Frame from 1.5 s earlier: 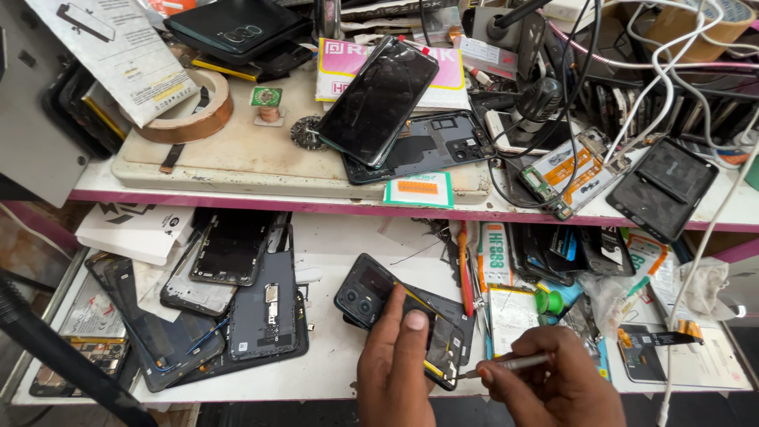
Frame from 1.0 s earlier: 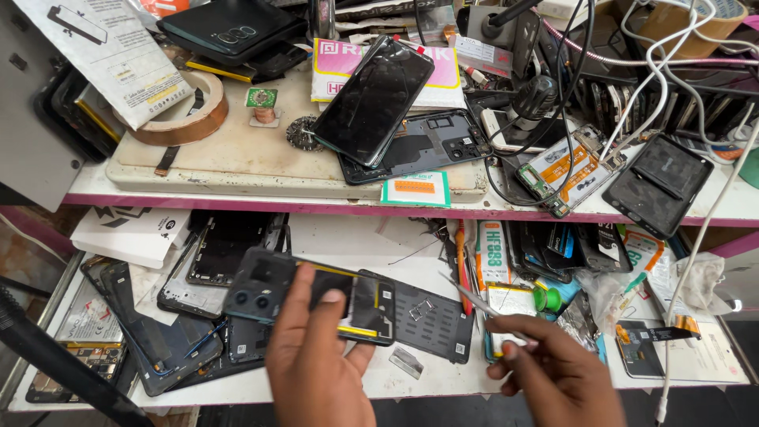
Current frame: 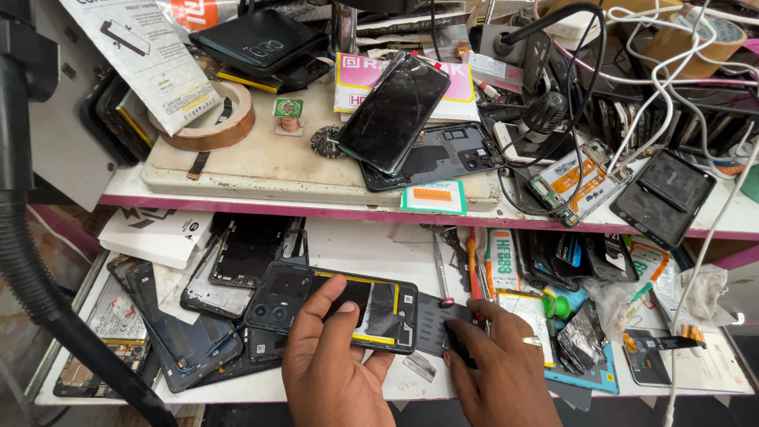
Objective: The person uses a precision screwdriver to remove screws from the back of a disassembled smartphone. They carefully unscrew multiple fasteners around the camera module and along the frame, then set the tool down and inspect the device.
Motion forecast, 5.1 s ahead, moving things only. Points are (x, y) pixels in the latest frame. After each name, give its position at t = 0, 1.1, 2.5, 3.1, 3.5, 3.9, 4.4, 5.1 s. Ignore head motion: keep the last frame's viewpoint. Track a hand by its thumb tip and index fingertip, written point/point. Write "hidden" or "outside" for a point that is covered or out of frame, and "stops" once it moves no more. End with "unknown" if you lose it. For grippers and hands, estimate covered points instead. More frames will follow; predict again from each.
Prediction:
black smartphone with exposed yellow-edged battery: (332, 308) (395, 326) (458, 334) (471, 333) (475, 334) (493, 340) (497, 345) (512, 351)
dark grey phone back cover with camera holes: (425, 323) (433, 317) (441, 306) stops
thin wire SIM ejector pin: hidden hidden (521, 332) (514, 338) (524, 339) (530, 357) hidden hidden
left hand: (345, 301)/(343, 280) (384, 312)/(378, 276) (457, 304)/(468, 298) (480, 310)/(482, 302) (495, 313)/(486, 302) (519, 332)/(505, 320) (507, 329)/(518, 324) (524, 336)/(526, 332)
right hand: (452, 358)/(452, 321) (478, 348)/(477, 333) (544, 342)/(547, 325) (539, 354)/(546, 337) (549, 351)/(549, 336) (543, 366)/(551, 338) (522, 380)/(521, 311) (597, 362)/(538, 326)

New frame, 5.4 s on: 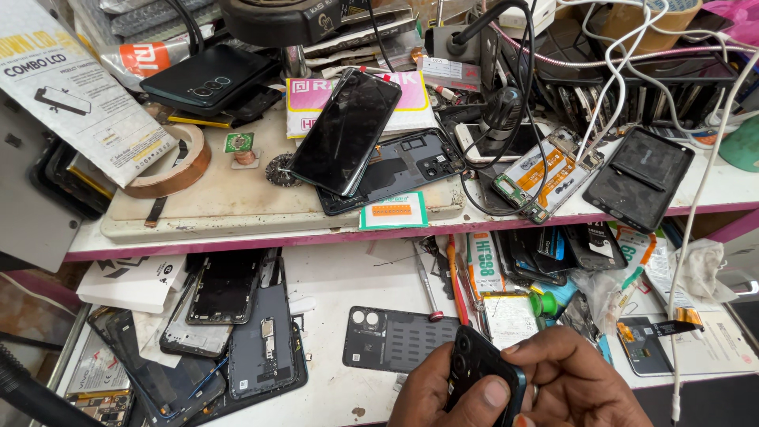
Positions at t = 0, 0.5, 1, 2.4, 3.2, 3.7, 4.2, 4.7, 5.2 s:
black smartphone with exposed yellow-edged battery: (486, 382) (483, 382) (489, 383) (465, 383) (453, 378) (349, 367) (258, 391) (397, 373) (464, 385)
small flat metal pry tool: (401, 382) (401, 382) (401, 382) (401, 382) (401, 382) (401, 382) (412, 384) (509, 386) (524, 393)
left hand: (492, 374)/(504, 356) (491, 374)/(502, 360) (483, 362)/(511, 382) (476, 359)/(474, 347) (469, 359)/(455, 337) (292, 325)/(347, 328) (219, 351)/(284, 334) (368, 339)/(389, 331) (473, 366)/(474, 328)
right hand: (590, 394)/(515, 356) (531, 399)/(519, 363) (516, 373)/(510, 350) (513, 385)/(502, 342) (527, 356)/(518, 326) (598, 330)/(593, 319) outside/(417, 386) (516, 400)/(523, 368) (533, 392)/(548, 382)

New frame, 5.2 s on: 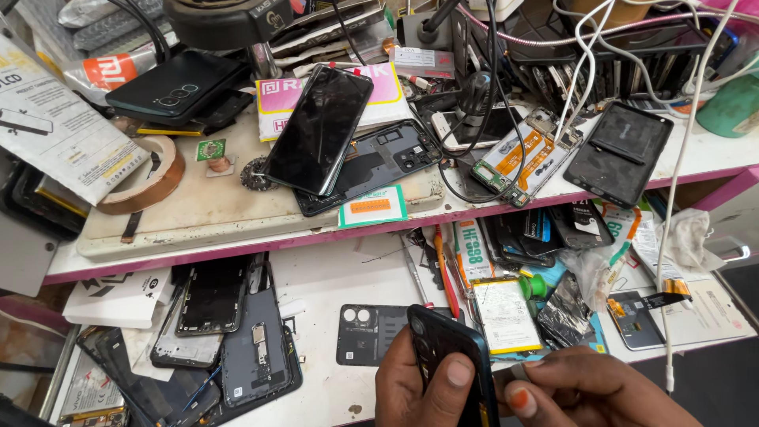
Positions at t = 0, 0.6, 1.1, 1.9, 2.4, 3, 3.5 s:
black smartphone with exposed yellow-edged battery: (453, 374) (448, 373) (457, 372) (420, 364) (464, 373) (460, 377) (381, 358)
small flat metal pry tool: (508, 380) (504, 379) (502, 382) (475, 384) (509, 360) (508, 354) (470, 393)
left hand: (461, 353)/(466, 316) (465, 351)/(457, 320) (459, 366)/(474, 330) (407, 328)/(413, 310) (475, 355)/(464, 338) (472, 354)/(455, 339) (374, 353)/(364, 319)
right hand: (528, 380)/(543, 369) (525, 387)/(534, 378) (517, 393)/(517, 385) (479, 393)/(482, 373) (523, 356)/(520, 325) (521, 357)/(511, 335) (476, 360)/(471, 340)

